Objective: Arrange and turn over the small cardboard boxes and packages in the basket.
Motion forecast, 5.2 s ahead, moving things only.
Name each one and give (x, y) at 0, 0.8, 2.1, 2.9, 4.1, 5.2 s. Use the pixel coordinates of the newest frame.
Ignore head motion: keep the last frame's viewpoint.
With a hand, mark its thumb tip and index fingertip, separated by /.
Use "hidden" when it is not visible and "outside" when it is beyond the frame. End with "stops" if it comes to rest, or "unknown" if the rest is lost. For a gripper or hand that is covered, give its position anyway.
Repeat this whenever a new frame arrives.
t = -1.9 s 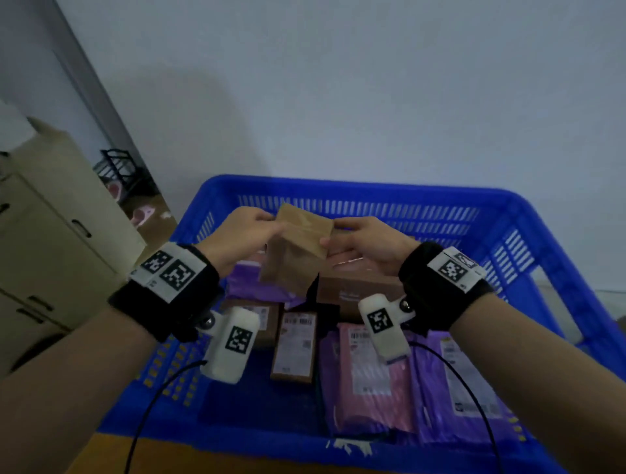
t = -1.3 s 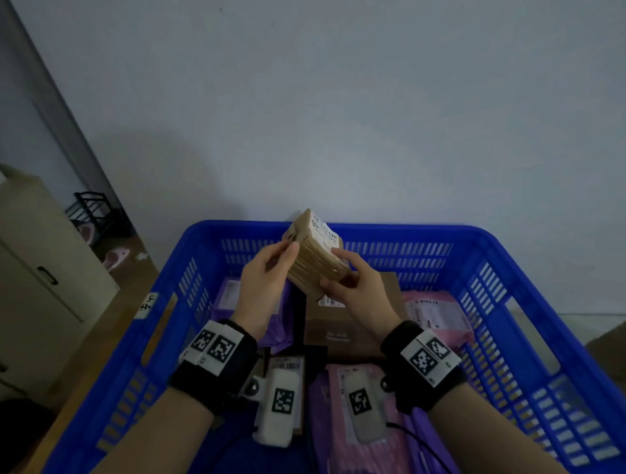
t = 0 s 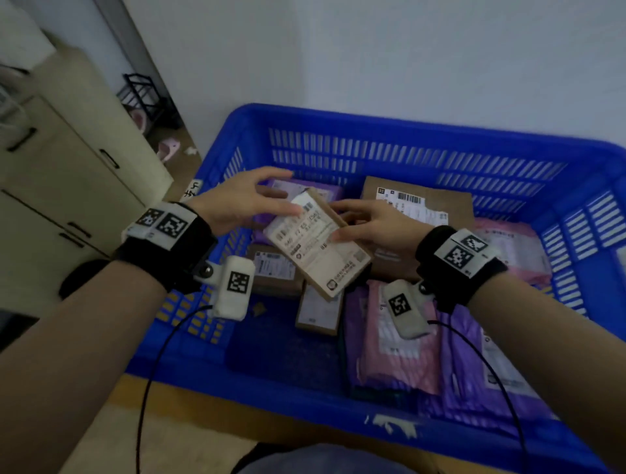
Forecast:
small cardboard box with label: (318, 242) (286, 332) (346, 306) (302, 251) (269, 319) (263, 321)
left hand: (299, 212)/(297, 175) (284, 316)/(281, 293) (325, 294)/(327, 262) (273, 234)/(275, 246) (242, 298)/(242, 294) (297, 277)/(294, 275)
right hand: (330, 237)/(322, 208) (306, 325)/(310, 313) (351, 255)/(341, 255) (332, 261)/(324, 250) (294, 319)/(299, 322) (314, 294)/(312, 281)

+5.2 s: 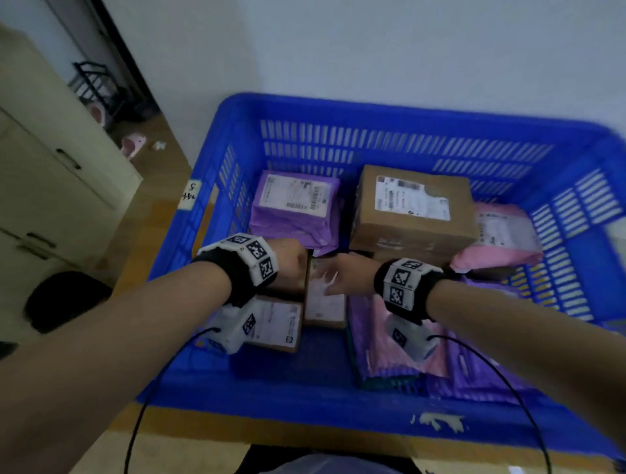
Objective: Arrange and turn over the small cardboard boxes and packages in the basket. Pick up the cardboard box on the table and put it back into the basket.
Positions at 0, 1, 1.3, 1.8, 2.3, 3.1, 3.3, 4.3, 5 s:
flat cardboard box with yellow-marked label: hidden outside outside outside outside (568, 134) (428, 167) (302, 281) (311, 288)
left hand: (305, 275)/(300, 272) outside outside outside outside (559, 169)/(526, 67) (365, 208)/(372, 126) (273, 271)/(261, 260) (294, 239)/(284, 230)
right hand: (323, 291)/(318, 277) outside outside outside outside outside (552, 181)/(530, 143) (347, 272)/(341, 254) (351, 269)/(351, 264)

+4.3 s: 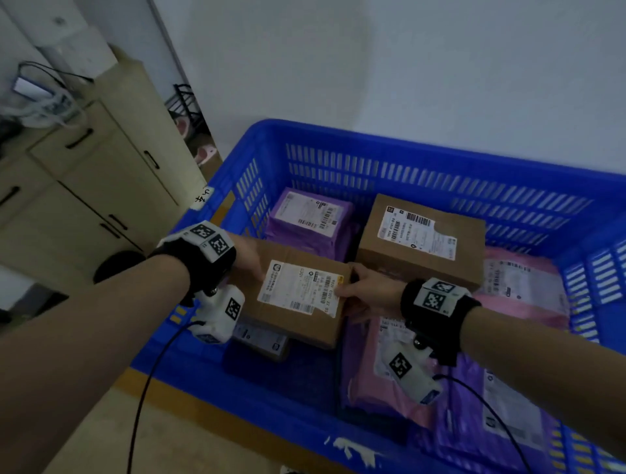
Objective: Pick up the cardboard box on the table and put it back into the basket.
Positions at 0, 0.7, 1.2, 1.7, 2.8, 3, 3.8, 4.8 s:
left hand: (264, 277)/(261, 266) (286, 252)/(282, 242) (473, 164)/(471, 149) outside outside outside outside (602, 230)/(456, 173)
right hand: (335, 292)/(336, 274) (335, 289)/(341, 286) (528, 222)/(541, 193) outside outside outside outside outside

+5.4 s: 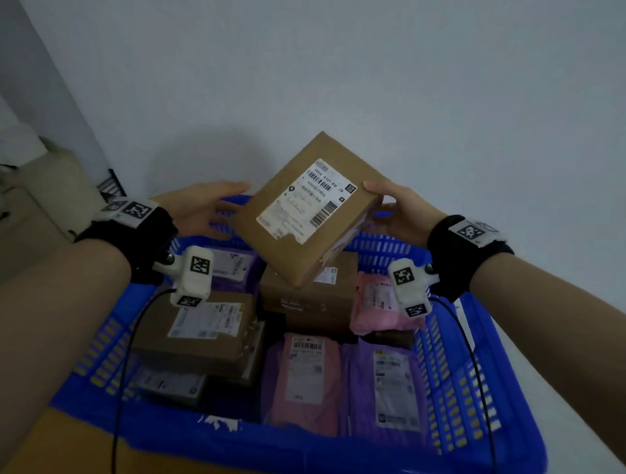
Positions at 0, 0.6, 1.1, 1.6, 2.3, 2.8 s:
cardboard box with torn label: (307, 207) (309, 247) (315, 315) (321, 362) (303, 365) (307, 363)
left hand: (259, 192)/(259, 197) (265, 254)/(290, 238) (270, 291)/(286, 280) (271, 315)/(283, 319) (272, 327)/(278, 329) (275, 322)/(277, 310)
right hand: (360, 188)/(356, 190) (338, 251)/(330, 247) (344, 292)/(330, 287) (349, 317)/(333, 322) (333, 336)/(326, 336) (338, 336)/(336, 340)

